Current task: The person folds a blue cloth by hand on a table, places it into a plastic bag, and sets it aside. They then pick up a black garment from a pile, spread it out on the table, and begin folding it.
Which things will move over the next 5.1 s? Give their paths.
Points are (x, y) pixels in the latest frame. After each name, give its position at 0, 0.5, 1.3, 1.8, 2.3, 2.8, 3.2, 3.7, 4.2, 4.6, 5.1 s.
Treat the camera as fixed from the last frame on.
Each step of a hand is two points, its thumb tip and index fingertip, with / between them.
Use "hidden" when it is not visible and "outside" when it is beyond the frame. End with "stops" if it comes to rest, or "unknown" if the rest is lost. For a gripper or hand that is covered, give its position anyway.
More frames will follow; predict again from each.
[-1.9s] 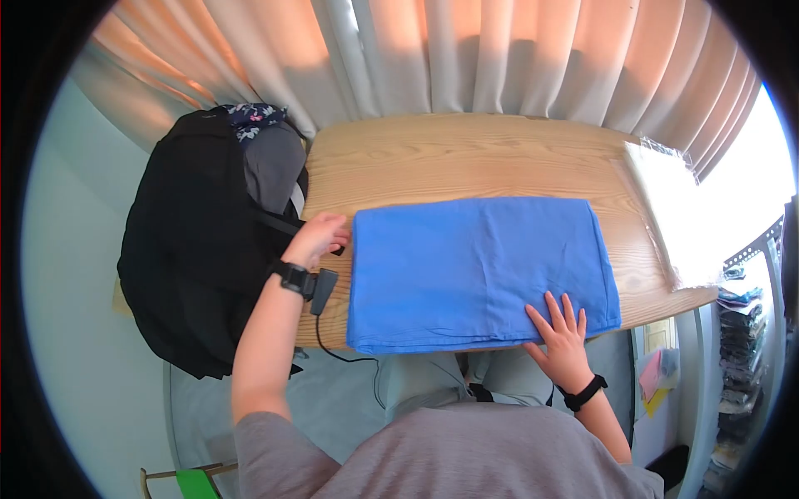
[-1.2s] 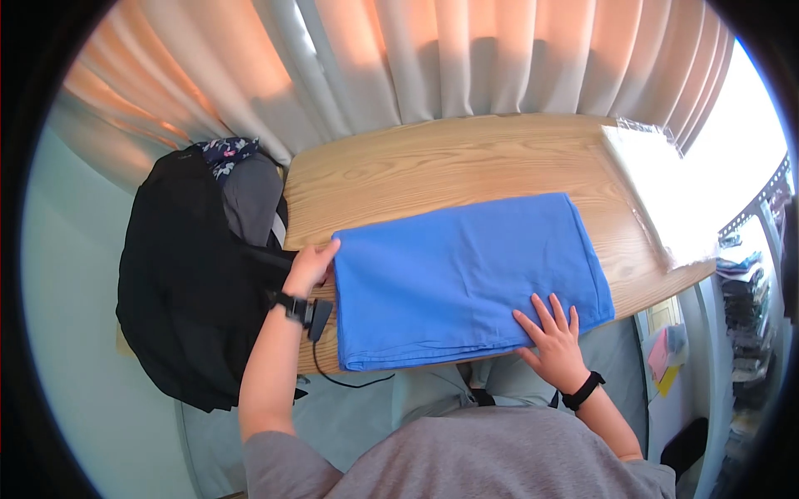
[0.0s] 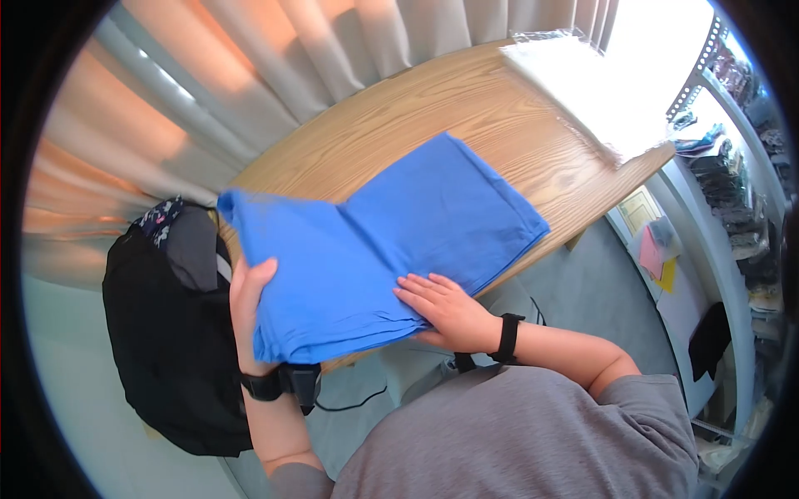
blue cloth: (381, 249) (458, 209) (444, 215) (437, 221) (439, 214) (447, 213) (447, 218) (438, 244) stops
clear plastic bag: (587, 94) (587, 94) (587, 94) (587, 94) (587, 94) (587, 94) (587, 94) (587, 94) (584, 84) (556, 55) (359, 93)
left hand: (274, 259)/(283, 234) (439, 170)/(426, 149) (447, 315)/(452, 255) (418, 309)/(403, 258) (398, 296)/(419, 259) (408, 297)/(438, 262) (411, 303)/(447, 271) (401, 345)/(424, 313) (399, 339)/(419, 310) (406, 343)/(418, 310) (417, 350)/(417, 310)
right hand: (418, 334)/(402, 290) (466, 267)/(443, 248) (527, 202)/(528, 194) (512, 226)/(514, 200) (511, 217)/(505, 193) (523, 226)/(514, 199) (490, 219)/(463, 188) (561, 163)/(558, 139) (601, 110)/(602, 114) (553, 74)/(558, 73) (344, 187)/(351, 177)

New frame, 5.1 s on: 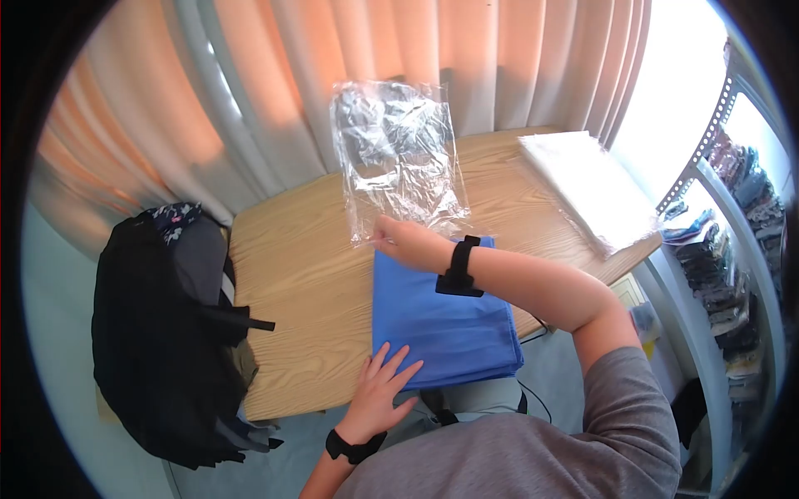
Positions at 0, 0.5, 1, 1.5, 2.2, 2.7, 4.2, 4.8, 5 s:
blue cloth: (443, 314) (443, 314) (448, 339) (439, 315) (448, 325) (454, 329) (473, 309) (481, 317) (484, 324)
clear plastic bag: (399, 162) (406, 216) (424, 222) stops
left hand: (414, 400)/(421, 364) (398, 391)/(415, 361) (387, 412)/(399, 392) (334, 422)/(325, 337) (403, 352)/(398, 329) (414, 357)/(399, 303) (475, 385)/(490, 339) (474, 405)/(509, 376) (483, 408)/(508, 379)
right hand: (377, 245)/(383, 238) (481, 270)/(455, 244) (508, 350)/(496, 321) (505, 314)/(486, 290) (500, 330)/(490, 303) (492, 343)/(491, 302) (486, 361)/(488, 322) (503, 356)/(490, 335) (495, 362)/(489, 339)

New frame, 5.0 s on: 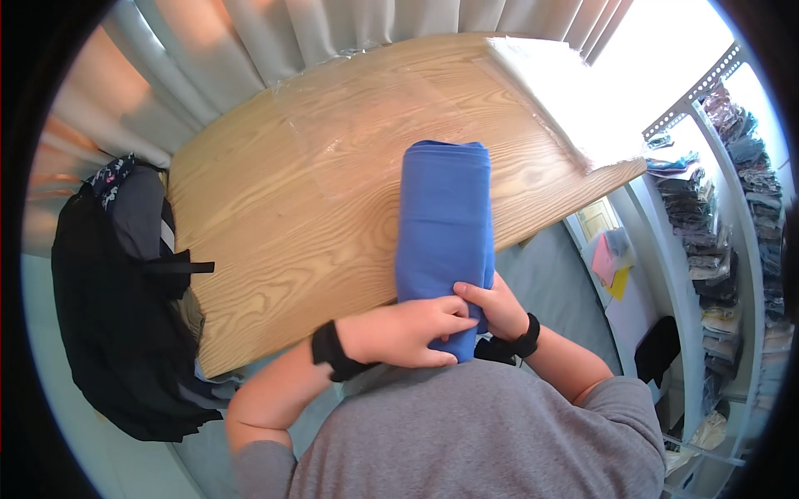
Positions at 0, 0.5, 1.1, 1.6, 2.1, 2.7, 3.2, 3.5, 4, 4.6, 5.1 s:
blue cloth: (446, 240) (540, 212) (439, 242) (435, 250) (427, 250) (350, 154) (369, 167) (348, 176) (347, 188) (343, 178) (335, 178)
clear plastic bag: (365, 125) (352, 114) (322, 134) (330, 142) (318, 164) (344, 165) (362, 187) (355, 194) (347, 204) (338, 197) (336, 196)
left hand: (447, 348)/(476, 312) (378, 196)/(362, 170) (334, 204)/(350, 177) (332, 215)/(348, 166) (365, 236)/(374, 176) (396, 289)/(460, 242) (362, 282)/(395, 237) (350, 297)/(384, 256) (327, 315)/(314, 289) (330, 316)/(318, 287) (325, 313)/(311, 288)
right hand: (460, 288)/(451, 259) (539, 266)/(543, 230) (483, 303)/(480, 253) (473, 290)/(458, 241) (449, 271)/(429, 225) (388, 194)/(398, 160) (398, 171)/(420, 135) (361, 264)/(341, 213) (374, 270)/(337, 235) (376, 251)/(331, 237) (388, 261)/(368, 217)

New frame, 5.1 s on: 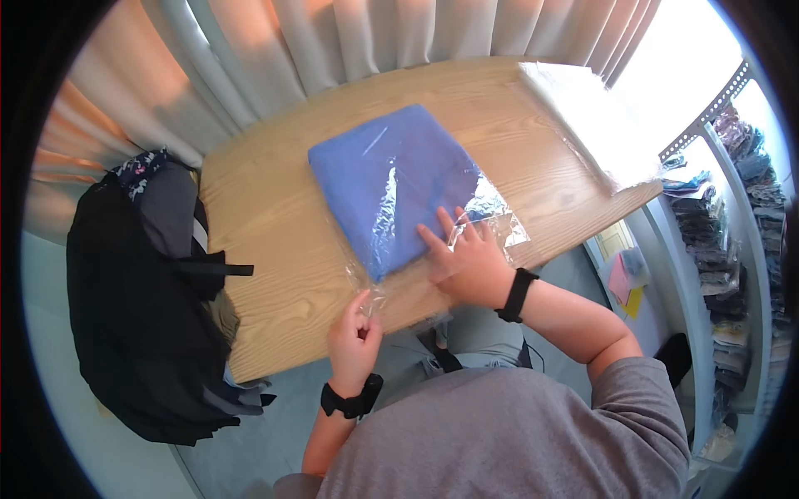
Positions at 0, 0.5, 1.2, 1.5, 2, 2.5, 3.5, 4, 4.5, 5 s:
blue cloth: (393, 190) (400, 195) (405, 206) (407, 215) (413, 228) (422, 227) (433, 212) stops
clear plastic bag: (406, 206) (410, 221) (413, 233) (415, 233) (416, 233) (423, 230) (435, 214) stops
left hand: (376, 320)/(364, 295) (333, 287)/(344, 299) (342, 339)/(338, 302) (353, 329)/(357, 314) (344, 321)/(350, 332) (340, 299)/(346, 323) (423, 270)/(419, 222) unknown
right hand: (440, 272)/(425, 228) (505, 203)/(505, 225) (515, 266)/(507, 239) (512, 269)/(501, 257) (518, 259)/(514, 261) (528, 248)/(525, 262) (469, 263)/(465, 232) unknown

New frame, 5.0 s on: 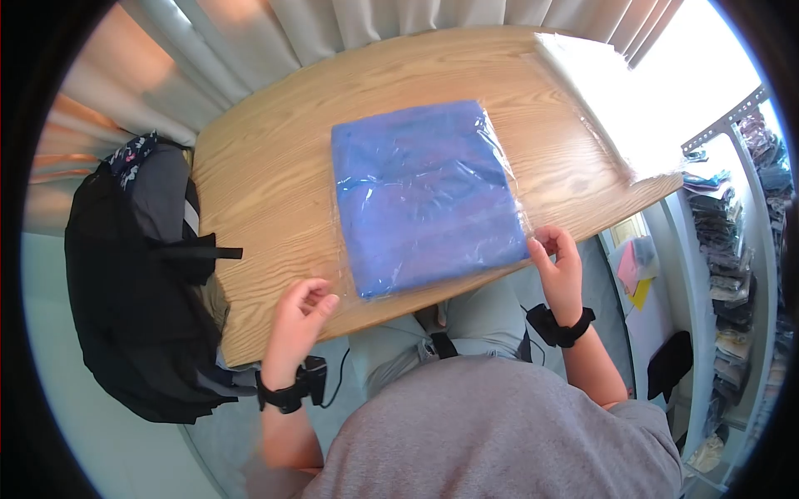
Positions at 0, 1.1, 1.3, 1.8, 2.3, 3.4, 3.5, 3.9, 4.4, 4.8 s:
blue cloth: (427, 197) (432, 206) (432, 201) (426, 196) (426, 199) (426, 186) (407, 190) (269, 224) (336, 189) (334, 191)
clear plastic bag: (428, 200) (434, 207) (434, 204) (426, 198) (426, 201) (428, 189) (409, 192) (269, 224) (339, 192) (338, 194)
left hand: (333, 297)/(323, 284) (357, 275)/(352, 283) (402, 266)/(395, 204) unknown
right hand: (532, 243)/(539, 233) (477, 264)/(469, 234) (473, 258)/(466, 228) (474, 249)/(461, 214) (482, 250)/(469, 216) (516, 255)/(512, 231) (506, 243)/(501, 221) (366, 143)/(354, 147) (422, 150)/(421, 159) (430, 158)/(421, 167)

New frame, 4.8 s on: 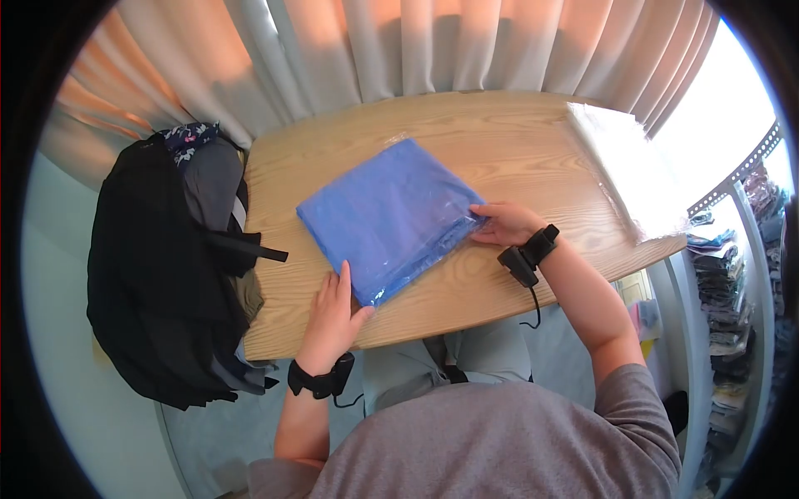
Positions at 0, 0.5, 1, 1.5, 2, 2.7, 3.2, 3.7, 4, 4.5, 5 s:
blue cloth: (390, 218) (388, 209) (384, 211) (375, 185) (381, 131) (377, 126) stops
clear plastic bag: (392, 221) (390, 212) (386, 213) (378, 187) (382, 133) (378, 129) stops
black garment: (157, 277) (157, 277) (157, 277) (157, 277) (157, 277) (157, 277) (157, 277) (157, 277) (157, 277) (150, 280) (169, 288)
left hand: (365, 310)/(341, 263) (343, 291)/(330, 259) (340, 293)/(331, 260) (352, 301)/(319, 265) (349, 300)/(323, 278) (347, 301)/(328, 282) (349, 301)/(330, 284) (344, 299)/(327, 282) (287, 301)/(275, 286) (140, 269)/(145, 268) (275, 245)/(276, 271)
right hand: (474, 204)/(465, 211) (481, 209)/(481, 210) (473, 210)/(470, 211) (442, 179)/(438, 177) (442, 133)/(436, 135) (389, 152)/(378, 158) (428, 141)/(426, 142) (421, 168)/(417, 168) (461, 229)/(456, 222) (500, 246)/(493, 245) (488, 250)/(478, 249)

